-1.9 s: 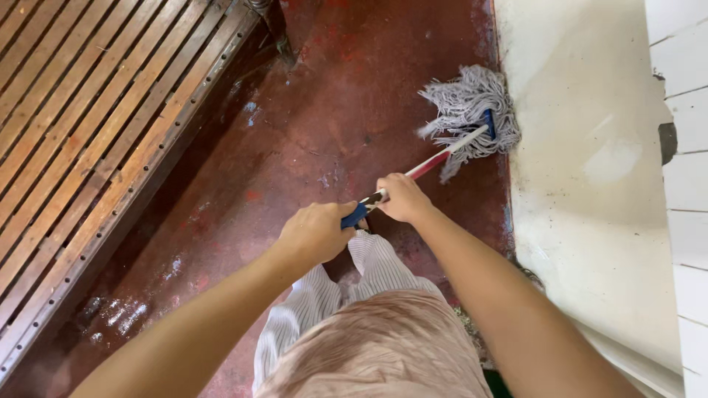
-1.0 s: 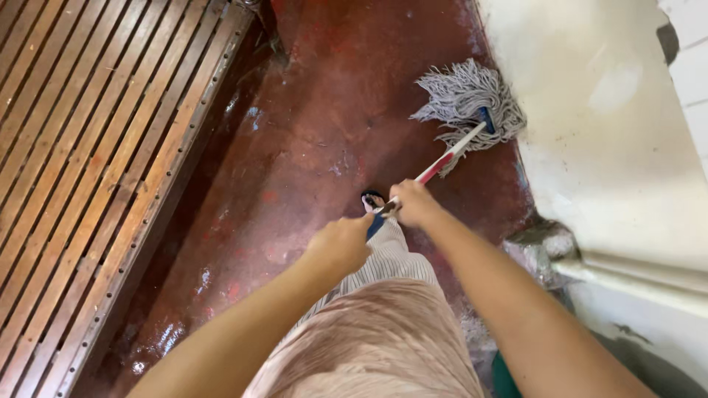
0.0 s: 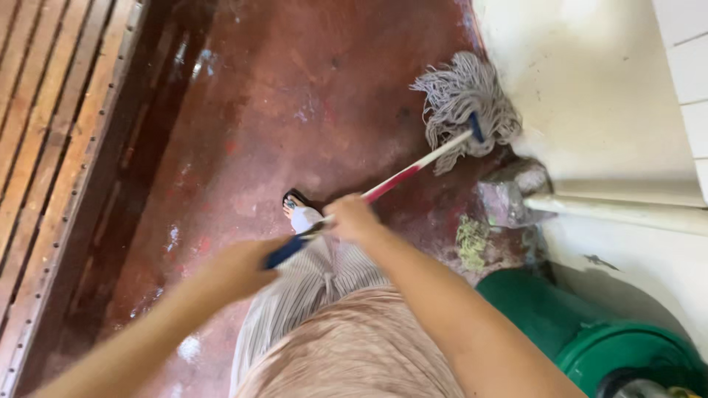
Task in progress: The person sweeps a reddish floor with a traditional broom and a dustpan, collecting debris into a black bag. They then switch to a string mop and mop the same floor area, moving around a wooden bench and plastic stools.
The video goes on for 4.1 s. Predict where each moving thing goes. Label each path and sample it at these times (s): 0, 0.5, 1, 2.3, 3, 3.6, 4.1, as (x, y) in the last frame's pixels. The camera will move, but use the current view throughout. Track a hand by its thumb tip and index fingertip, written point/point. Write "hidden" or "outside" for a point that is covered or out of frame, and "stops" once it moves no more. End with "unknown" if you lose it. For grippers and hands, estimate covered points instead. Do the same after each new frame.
string mop with red and white handle: (416, 167) (392, 206) (447, 213) (361, 319) (389, 336) (359, 364) (361, 336)
left hand: (278, 269)/(292, 232) (221, 311)/(229, 277) (336, 309)/(341, 280) outside/(218, 383) (249, 388)/(266, 363) outside/(209, 389) outside/(175, 395)
right hand: (329, 228)/(329, 217) (293, 254)/(294, 247) (370, 250)/(375, 246) (268, 338)/(275, 326) (311, 315)/(321, 310) (265, 352)/(265, 348) (247, 339)/(248, 336)

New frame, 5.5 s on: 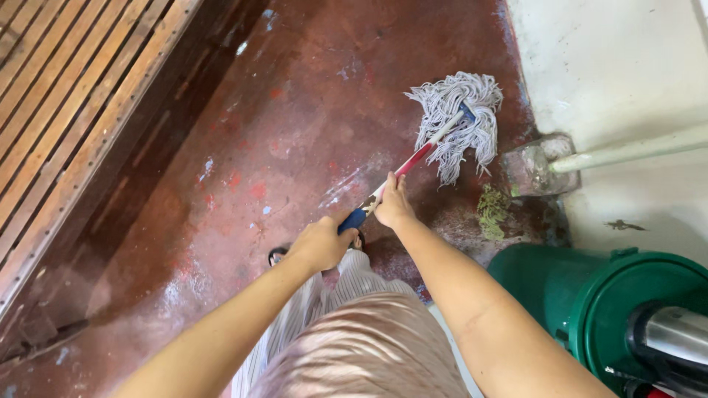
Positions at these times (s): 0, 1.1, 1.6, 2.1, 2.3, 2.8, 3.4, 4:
string mop with red and white handle: (429, 145) (246, 157) (139, 175) (178, 56) (188, 25) (198, 183) (156, 144) (166, 234)
left hand: (351, 233)/(350, 213) (205, 295)/(195, 278) (35, 367)/(37, 327) (187, 196)/(176, 183) (212, 146)/(195, 136) (202, 345)/(195, 333) (209, 257)/(198, 251) (194, 396)/(186, 383)
right hand: (375, 203)/(393, 170) (248, 233)/(237, 207) (122, 274)/(111, 271) (182, 136)/(180, 128) (227, 107)/(220, 101) (188, 287)/(179, 281) (200, 209)/(197, 197) (188, 328)/(185, 329)

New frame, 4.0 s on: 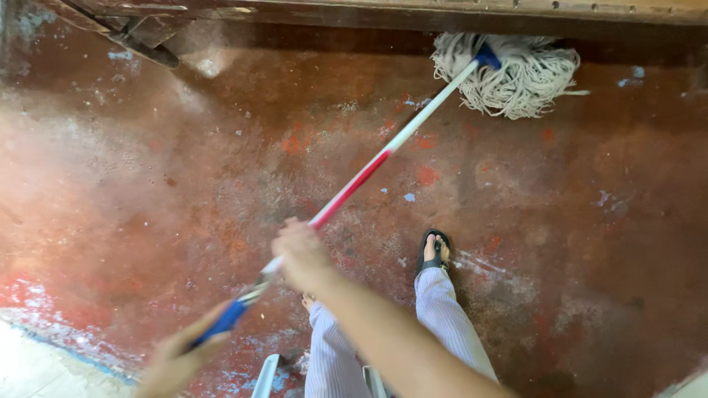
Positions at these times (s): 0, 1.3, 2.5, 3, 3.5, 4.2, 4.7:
string mop with red and white handle: (386, 154) (460, 157) (283, 65) (511, 78) (383, 140) (293, 71) (391, 125)
left hand: (225, 338)/(226, 304) (347, 313)/(343, 276) (319, 286)/(290, 241) (441, 254)/(430, 212) (243, 359)/(252, 305) (305, 311)/(280, 257) (321, 353)/(321, 295)
right hand: (287, 254)/(283, 250) (389, 243)/(387, 233) (304, 181)/(298, 179) (447, 190)/(457, 175) (304, 266)/(301, 248) (293, 198)/(291, 187) (344, 257)/(351, 234)

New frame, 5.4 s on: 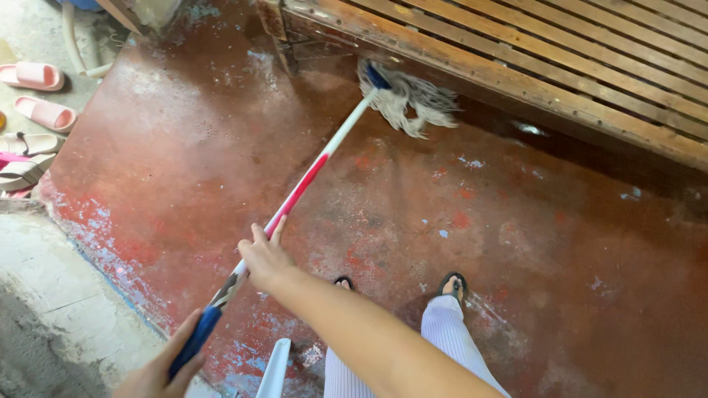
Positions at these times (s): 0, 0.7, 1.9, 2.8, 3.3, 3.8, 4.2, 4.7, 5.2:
string mop with red and white handle: (324, 157) (390, 117) (305, 157) (477, 190) (352, 230) (349, 249) (313, 248) (281, 306) (443, 318)
left hand: (209, 351)/(198, 303) (347, 279)/(343, 229) (290, 393)/(270, 325) (395, 324)/(388, 282) outside outside outside outside outside
right hand: (255, 268)/(248, 252) (369, 206)/(363, 193) (288, 287)/(292, 270) (400, 255)/(410, 248) (269, 328)/(277, 314) (309, 311)/(318, 287) (304, 318)/(295, 308) outside/(243, 395) (372, 363)/(376, 352)

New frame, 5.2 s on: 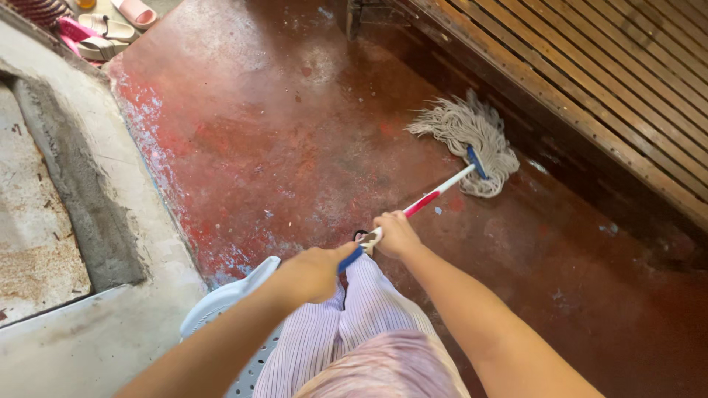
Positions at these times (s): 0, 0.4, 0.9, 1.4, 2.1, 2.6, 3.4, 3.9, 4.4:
string mop with red and white handle: (436, 192) (415, 164) (521, 125) (464, 92) outside (350, 21) (361, 40) (452, 273) (472, 228)
left hand: (324, 280)/(351, 244) (282, 190)/(288, 170) (449, 160)/(448, 147) (351, 77)/(366, 69) outside outside outside (373, 193)/(392, 197) (424, 78)/(437, 86)
right hand: (366, 238)/(371, 230) (323, 185)/(327, 180) (452, 170)/(459, 156) (372, 123)/(390, 111) outside (281, 54)/(289, 47) outside (384, 230)/(402, 234) (415, 134)/(426, 142)

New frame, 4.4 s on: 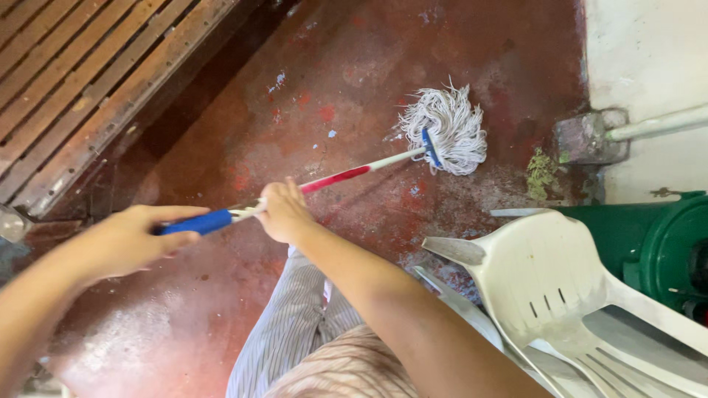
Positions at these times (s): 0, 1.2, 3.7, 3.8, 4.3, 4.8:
string mop with red and white handle: (367, 168) (461, 125) (394, 88) (406, 87) (514, 28) (388, 82)
left hand: (203, 243)/(211, 216) (307, 93)/(318, 73) (225, 203)/(212, 174) (262, 200)/(249, 171) (490, 122)/(475, 105) (275, 240)/(260, 211)
right hand: (261, 212)/(269, 198) (344, 110)/(352, 106) (291, 143)/(292, 141) (309, 148)/(307, 149) (470, 101)/(466, 89) (307, 174)/(307, 169)

